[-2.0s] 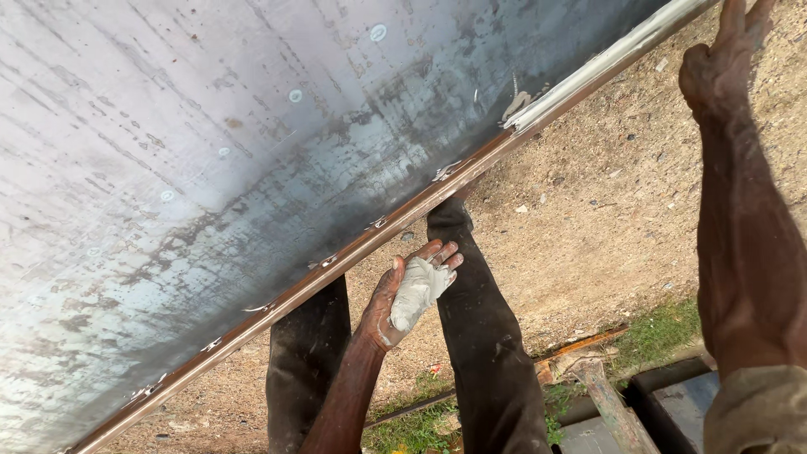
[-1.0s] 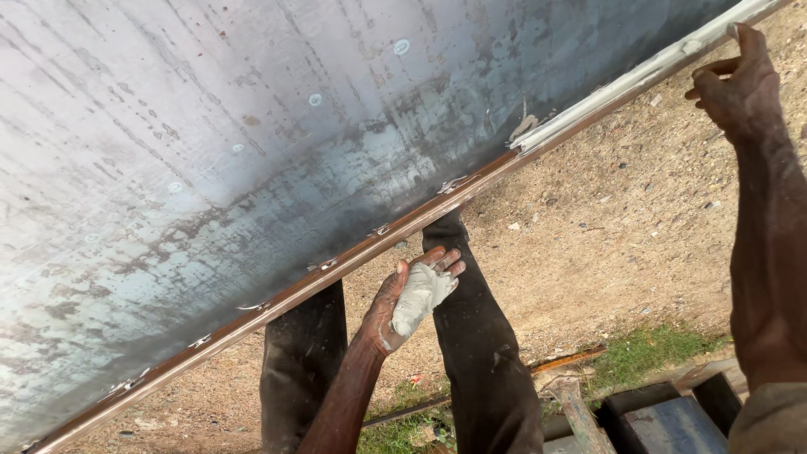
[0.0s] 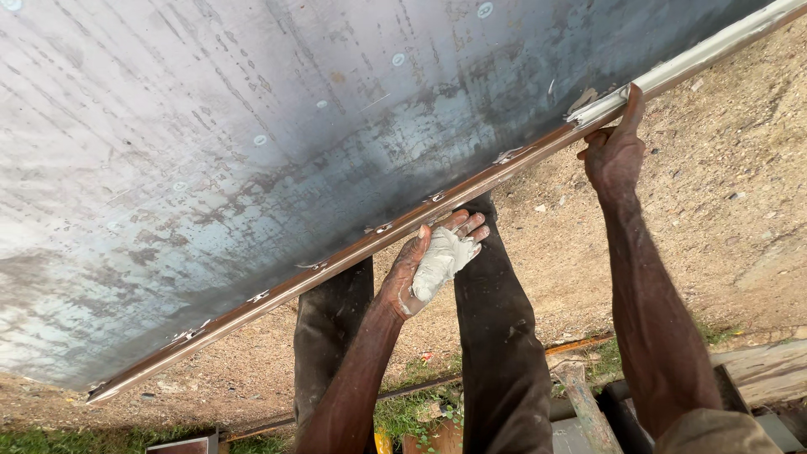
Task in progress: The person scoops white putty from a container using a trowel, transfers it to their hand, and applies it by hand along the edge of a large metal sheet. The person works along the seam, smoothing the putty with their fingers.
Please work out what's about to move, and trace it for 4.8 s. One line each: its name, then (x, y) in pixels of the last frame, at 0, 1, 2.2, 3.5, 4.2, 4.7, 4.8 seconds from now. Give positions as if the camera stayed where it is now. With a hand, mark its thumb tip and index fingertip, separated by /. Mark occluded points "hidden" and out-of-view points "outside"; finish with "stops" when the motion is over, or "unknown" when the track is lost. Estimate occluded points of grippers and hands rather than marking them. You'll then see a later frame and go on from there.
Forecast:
lump of white putty: (441, 262) (436, 248) (448, 306) (438, 288) (389, 300) (323, 293) (315, 287)
left hand: (420, 225)/(467, 214) (390, 201)/(462, 178) (431, 274)/(478, 253) (430, 258)/(466, 248) (373, 270)/(421, 247) (275, 261)/(352, 222) (263, 253)/(344, 214)
right hand: (600, 128)/(637, 77) (530, 276)/(527, 213) (720, 169)/(674, 119) (618, 138)/(664, 77) (543, 164)/(591, 104) (511, 187)/(541, 134) (502, 192)/(530, 141)

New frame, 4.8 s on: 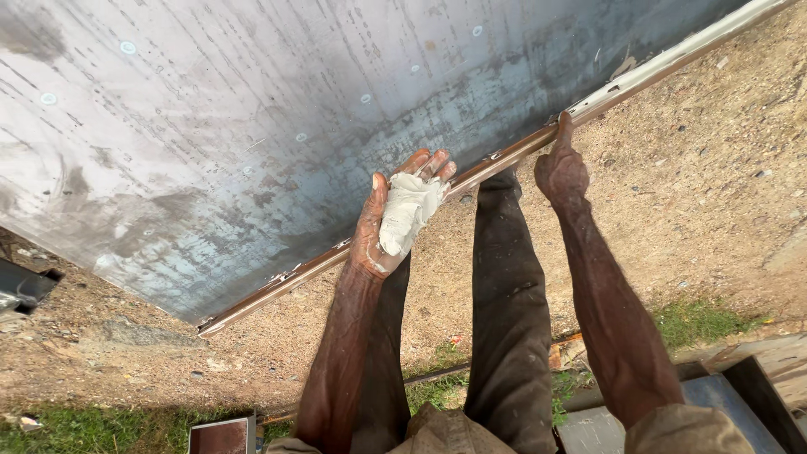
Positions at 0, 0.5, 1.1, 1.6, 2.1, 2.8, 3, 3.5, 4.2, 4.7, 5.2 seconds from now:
lump of white putty: (407, 211) (489, 214) (507, 249) (428, 292) (431, 284) stops
left hand: (373, 176)/(428, 153) (464, 165)/(521, 155) (478, 207)/(534, 194) (422, 267)/(452, 261) (427, 258)/(455, 254) (424, 254)/(455, 248) (424, 254)/(455, 248) (422, 256)/(453, 247) (424, 255)/(455, 250) stops
right hand: (545, 154)/(572, 105) (557, 245)/(548, 183) (686, 251)/(638, 212) (683, 120)/(675, 87) (626, 127)/(630, 91) (588, 134)/(638, 84) (576, 141)/(626, 92) (551, 165)/(580, 122) (621, 153)/(679, 110) (650, 130)/(667, 58) (673, 129)/(661, 81)

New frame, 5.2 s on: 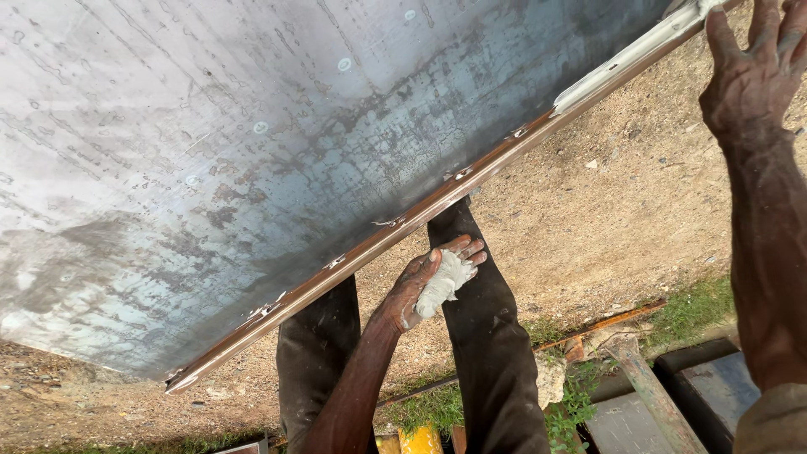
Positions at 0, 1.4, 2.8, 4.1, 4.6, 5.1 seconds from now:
lump of white putty: (443, 282) (434, 286) (427, 294) (308, 321) (344, 290) (451, 304)
left hand: (435, 251)/(470, 241) (425, 258)/(464, 242) (419, 264)/(458, 251) (262, 287)/(341, 241) (275, 243)/(377, 205) (392, 253)/(484, 239)
right hand: (738, 62)/outside (589, 109)/(613, 57) (588, 149)/(600, 92) (495, 186)/(525, 130) (472, 302)/(471, 224) (508, 409)/(462, 311)

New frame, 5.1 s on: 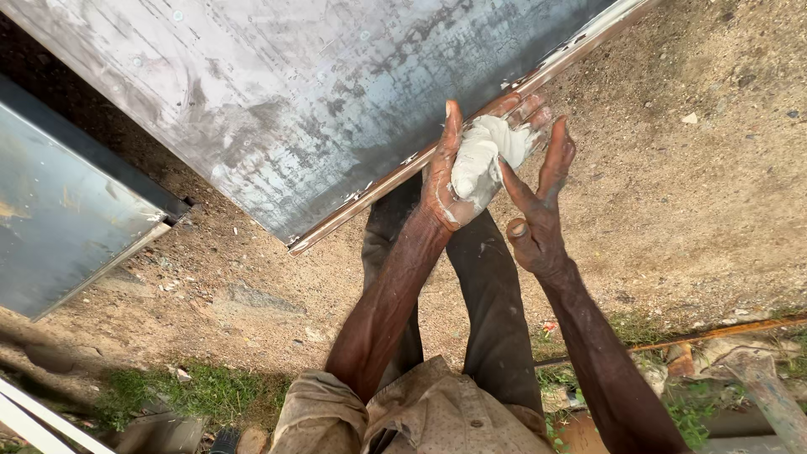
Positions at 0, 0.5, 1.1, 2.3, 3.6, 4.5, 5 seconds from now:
lump of white putty: (487, 155) (463, 165) (397, 175) (339, 234) (323, 230) (309, 220) (359, 191)
left hand: (439, 102)/(516, 99) (412, 115)/(484, 104) (344, 128)/(416, 118) (299, 201)/(362, 192) (285, 200)/(347, 184) (264, 187)/(331, 168) (316, 148)/(383, 136)
right hand: (523, 223)/(496, 161) (583, 207)/(522, 171) (565, 240)/(507, 194) (604, 43)/(604, 16) (559, 99)/(590, 40) (505, 157)/(519, 107) (418, 218)/(424, 166)

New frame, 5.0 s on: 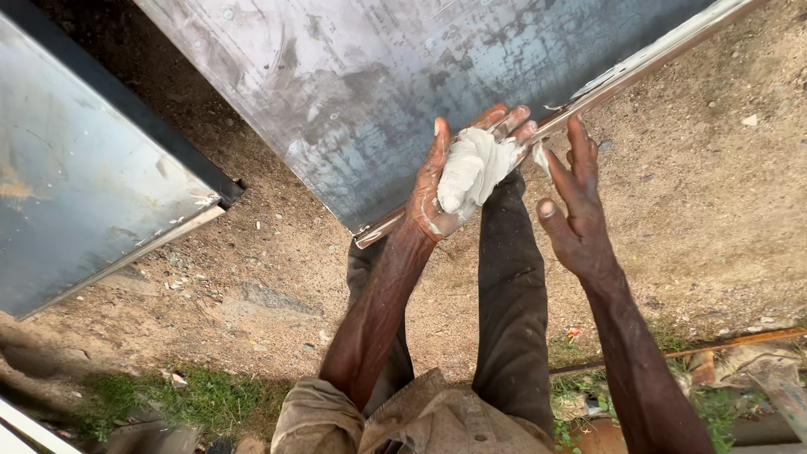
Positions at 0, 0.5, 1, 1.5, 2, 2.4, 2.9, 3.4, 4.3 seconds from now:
lump of white putty: (474, 169) (499, 196) (455, 202) (421, 230) (422, 226) (409, 229) (394, 227) (380, 230) (389, 206)
left hand: (433, 117)/(508, 107) (465, 140)/(545, 146) (412, 156)/(485, 150) (382, 195)/(447, 188) (378, 189)/(451, 176) (367, 194)/(440, 180) (352, 193)/(424, 178) (338, 196)/(408, 179) (343, 169)/(413, 146)
right hand: (547, 200)/(550, 143) (567, 232)/(520, 192) (763, 105)/(735, 66) (693, 60)/(708, 23) (697, 71)/(691, 57) (652, 104)/(707, 33) (622, 126)/(666, 62) (581, 144)/(616, 94) (514, 186)/(540, 138)

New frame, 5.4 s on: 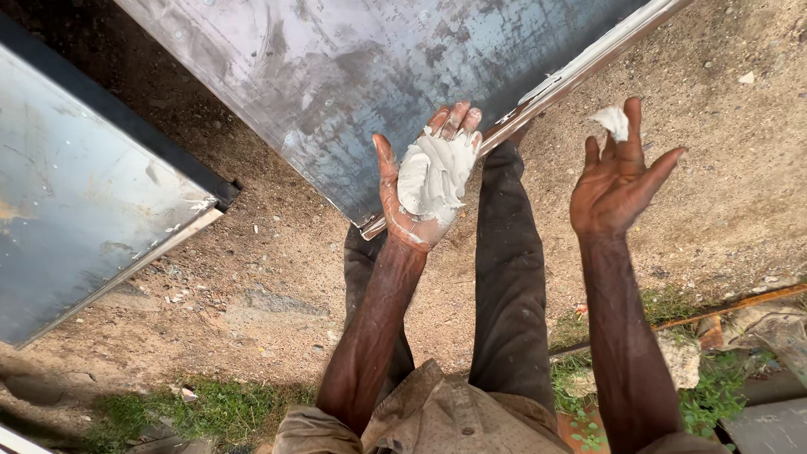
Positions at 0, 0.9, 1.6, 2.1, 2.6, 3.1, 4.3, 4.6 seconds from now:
lump of white putty: (434, 175) (399, 230) (408, 226) (398, 226) (352, 229) (310, 244) (357, 264) (354, 278)
left hand: (369, 137)/(445, 108) (347, 201)/(412, 180) (353, 195)/(425, 172) (345, 195)/(415, 171) (298, 197)/(374, 171) (256, 208)/(335, 184) (305, 236)/(375, 208) (302, 248)/(373, 220)
right hand: (688, 159)/(635, 103) outside (706, 27)/outside (629, 56)/outside (570, 120)/(599, 62) (502, 165)/(523, 123) (620, 102)/(610, 66) (588, 101)/(625, 28)

